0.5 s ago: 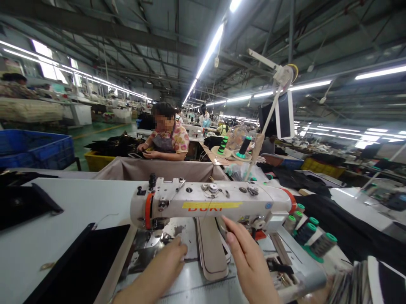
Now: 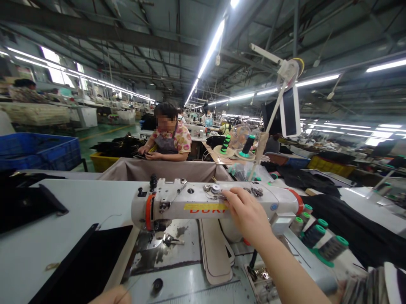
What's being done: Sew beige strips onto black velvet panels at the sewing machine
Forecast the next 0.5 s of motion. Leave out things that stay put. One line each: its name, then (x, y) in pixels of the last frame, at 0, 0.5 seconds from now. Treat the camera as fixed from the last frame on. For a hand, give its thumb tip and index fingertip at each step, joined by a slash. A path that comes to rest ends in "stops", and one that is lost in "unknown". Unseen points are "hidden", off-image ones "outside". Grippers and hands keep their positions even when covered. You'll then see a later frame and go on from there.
bobbin wound with black thread: (216, 188) (198, 250)
right hand: (229, 203)/(224, 193) (188, 259)/(188, 246)

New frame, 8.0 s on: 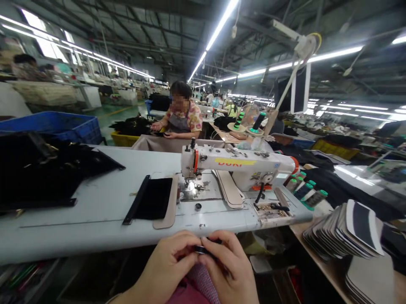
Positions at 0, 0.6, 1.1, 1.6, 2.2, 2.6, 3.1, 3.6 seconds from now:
metal bobbin case: (198, 206) (198, 206) (198, 206) (198, 206) (204, 204) (217, 217) (189, 212) (189, 222)
bobbin wound with black thread: (200, 250) (206, 200) (205, 200) (205, 198) (210, 202) hidden hidden hidden
small dark thread snips: hidden (213, 200) (219, 204) (220, 202) (223, 205) (227, 207) (236, 217) (249, 231)
left hand: (201, 258)/(206, 253) (173, 223)/(179, 216) (175, 225)/(180, 217) (202, 209)/(204, 203) (209, 200)/(205, 197) (221, 212)/(216, 212) (192, 209)/(190, 206) (190, 218)/(191, 217)
right hand: (207, 257)/(203, 243) (208, 199)/(208, 201) (208, 201)/(207, 201) (210, 199)/(208, 199) (213, 201)/(213, 207) (218, 202)/(218, 208) (214, 225)/(216, 233) (235, 236)/(227, 222)

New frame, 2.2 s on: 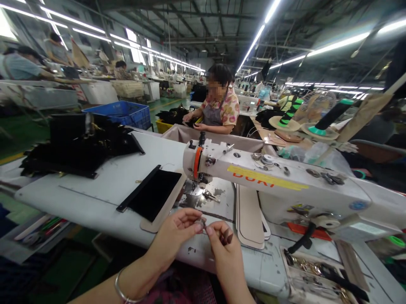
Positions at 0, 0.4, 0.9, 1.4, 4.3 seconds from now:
metal bobbin case: (199, 225) (206, 255) (168, 234) (155, 252) hidden
small dark thread snips: (223, 239) (227, 248) (233, 282) outside hidden
left hand: (202, 225)/(201, 216) (208, 258)/(205, 250) (165, 236)/(170, 227) (146, 256)/(158, 248) unknown
right hand: (210, 227)/(209, 235) (214, 234)/(213, 242) (199, 265)/(201, 277) outside/(213, 282) unknown

